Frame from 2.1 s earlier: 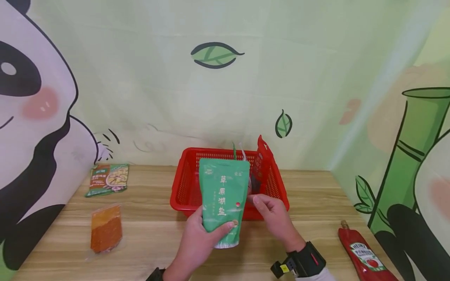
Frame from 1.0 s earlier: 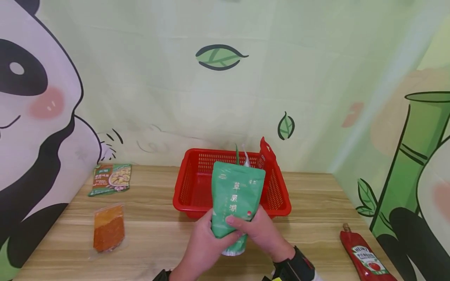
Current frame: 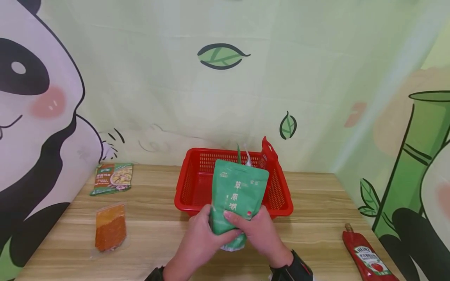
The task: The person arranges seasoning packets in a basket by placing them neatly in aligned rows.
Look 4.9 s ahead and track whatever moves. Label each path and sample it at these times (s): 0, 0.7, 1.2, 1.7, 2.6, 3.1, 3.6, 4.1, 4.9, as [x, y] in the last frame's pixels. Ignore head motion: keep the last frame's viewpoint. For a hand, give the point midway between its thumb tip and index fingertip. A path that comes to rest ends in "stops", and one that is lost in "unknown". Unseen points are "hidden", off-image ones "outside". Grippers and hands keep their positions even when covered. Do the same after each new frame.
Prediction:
green salt pouch: [237, 201] [241, 193] [237, 190] [222, 193] [224, 190] [219, 191] [212, 181] [214, 170] [215, 160]
left hand: [229, 213] [229, 205] [239, 200] [236, 197] [223, 194] [217, 195] [210, 185] [212, 172] [214, 158]
right hand: [225, 198] [226, 196] [225, 195] [217, 197] [214, 206] [233, 204] [245, 207] stops

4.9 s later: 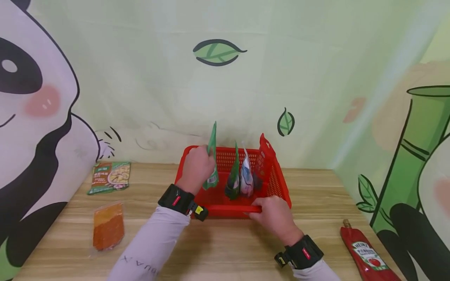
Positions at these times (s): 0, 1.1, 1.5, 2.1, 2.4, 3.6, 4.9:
green salt pouch: [212, 158] [215, 160] [215, 162] [218, 164] [219, 167] [221, 169] [219, 170]
left hand: [211, 156] [214, 157] [214, 159] [217, 162] [218, 164] [222, 172] [221, 177]

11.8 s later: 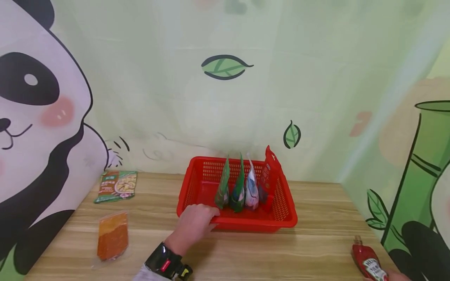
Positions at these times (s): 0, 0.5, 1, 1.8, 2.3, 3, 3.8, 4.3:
red Heinz ketchup pouch: hidden [357, 249] [320, 227] [279, 210] [256, 207] [244, 210] [240, 214] [238, 216]
left hand: [216, 215] [217, 214] [217, 216] [216, 216] [217, 215] [231, 211] [235, 189] [234, 189]

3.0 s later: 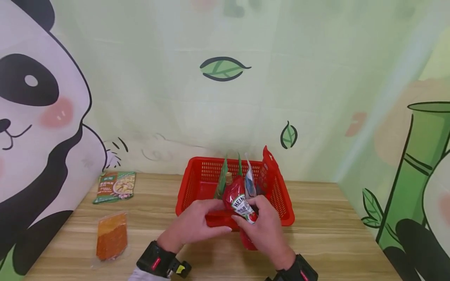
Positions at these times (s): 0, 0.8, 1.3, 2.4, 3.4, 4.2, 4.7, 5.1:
red Heinz ketchup pouch: [243, 209] [238, 213] [236, 215] [234, 224] [233, 222] [243, 203] [241, 200] [233, 201]
left hand: [230, 210] [233, 188] [232, 188] [239, 198] [234, 194] [232, 189] [244, 194] [238, 190]
right hand: [236, 204] [232, 207] [230, 208] [221, 219] [221, 212] [228, 196] unknown

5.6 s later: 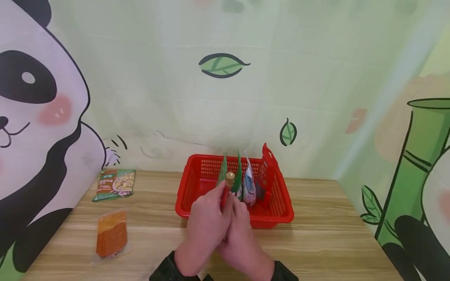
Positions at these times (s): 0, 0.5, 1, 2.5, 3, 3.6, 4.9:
red Heinz ketchup pouch: [226, 201] [213, 204] [210, 203] [205, 168] [209, 171] [207, 174] [210, 178]
left hand: [229, 185] [220, 188] [218, 186] [210, 158] [212, 160] [208, 163] [211, 171]
right hand: [213, 208] [226, 208] [241, 213] [245, 214] stops

